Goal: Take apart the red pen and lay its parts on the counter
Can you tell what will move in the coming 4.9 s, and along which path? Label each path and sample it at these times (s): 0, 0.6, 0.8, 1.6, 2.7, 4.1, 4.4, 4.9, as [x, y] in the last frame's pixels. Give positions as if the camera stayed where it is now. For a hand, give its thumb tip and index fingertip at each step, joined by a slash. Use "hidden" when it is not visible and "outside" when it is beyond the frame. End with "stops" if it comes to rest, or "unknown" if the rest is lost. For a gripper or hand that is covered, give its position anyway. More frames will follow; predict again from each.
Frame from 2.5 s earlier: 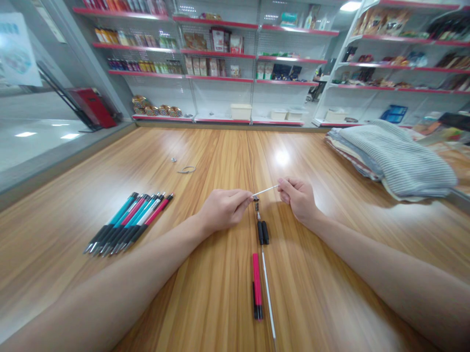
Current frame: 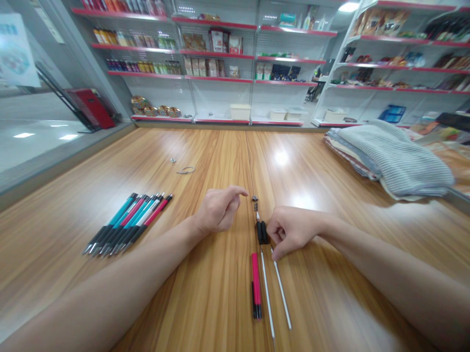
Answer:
white ink refill: [281, 287] [278, 292] [277, 293] [272, 293] stops
red pen barrel: hidden hidden hidden hidden hidden [241, 203] [257, 203] [261, 189]
left hand: [237, 199]/[247, 196] [238, 200]/[247, 198] [238, 200]/[247, 198] [237, 200]/[247, 198] [238, 200]/[247, 198] [243, 185]/[248, 186] [247, 188]/[251, 191] [250, 188]/[253, 190]
right hand: [275, 262]/[285, 250] [273, 266]/[285, 251] [273, 267]/[285, 252] [268, 266]/[282, 252] [269, 271]/[284, 252] [269, 199]/[273, 210] [267, 204]/[264, 207] [273, 184]/[269, 197]

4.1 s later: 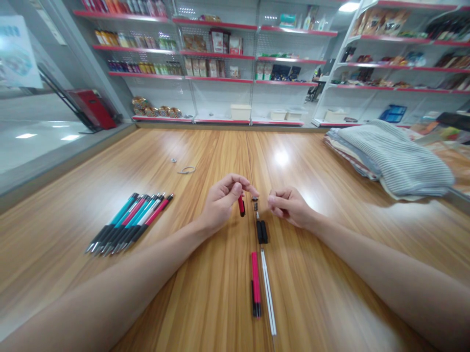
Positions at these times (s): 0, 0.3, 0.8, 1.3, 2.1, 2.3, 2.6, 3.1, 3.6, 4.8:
red pen barrel: [241, 202] [256, 202] [260, 189] [264, 190] [271, 190] [272, 190] [279, 199] hidden hidden hidden
black pen grip: [259, 232] [259, 232] [259, 232] [259, 232] [259, 232] [259, 232] [259, 232] [259, 232] [259, 232] [248, 235]
black pen grip: [264, 232] [264, 232] [264, 232] [264, 232] [264, 232] [264, 232] [264, 232] [264, 232] [264, 232] [254, 234]
small white pen plunger: hidden hidden hidden hidden hidden hidden [256, 200] [258, 203] [258, 204] [264, 217]
left hand: [243, 185]/[248, 186] [247, 188]/[251, 191] [250, 188]/[253, 190] [254, 198]/[258, 200] [252, 197]/[257, 199] [252, 196]/[258, 197] [256, 199]/[256, 201] [257, 202]/[257, 200] [258, 203]/[257, 204] [237, 226]/[235, 226]
right hand: [269, 199]/[273, 209] [267, 204]/[264, 206] [273, 184]/[269, 197] [271, 189]/[269, 184] [283, 179]/[279, 185] [282, 181]/[279, 185] [279, 184]/[275, 186] [262, 206]/[259, 203] [264, 205]/[263, 206] [270, 220]/[270, 218]

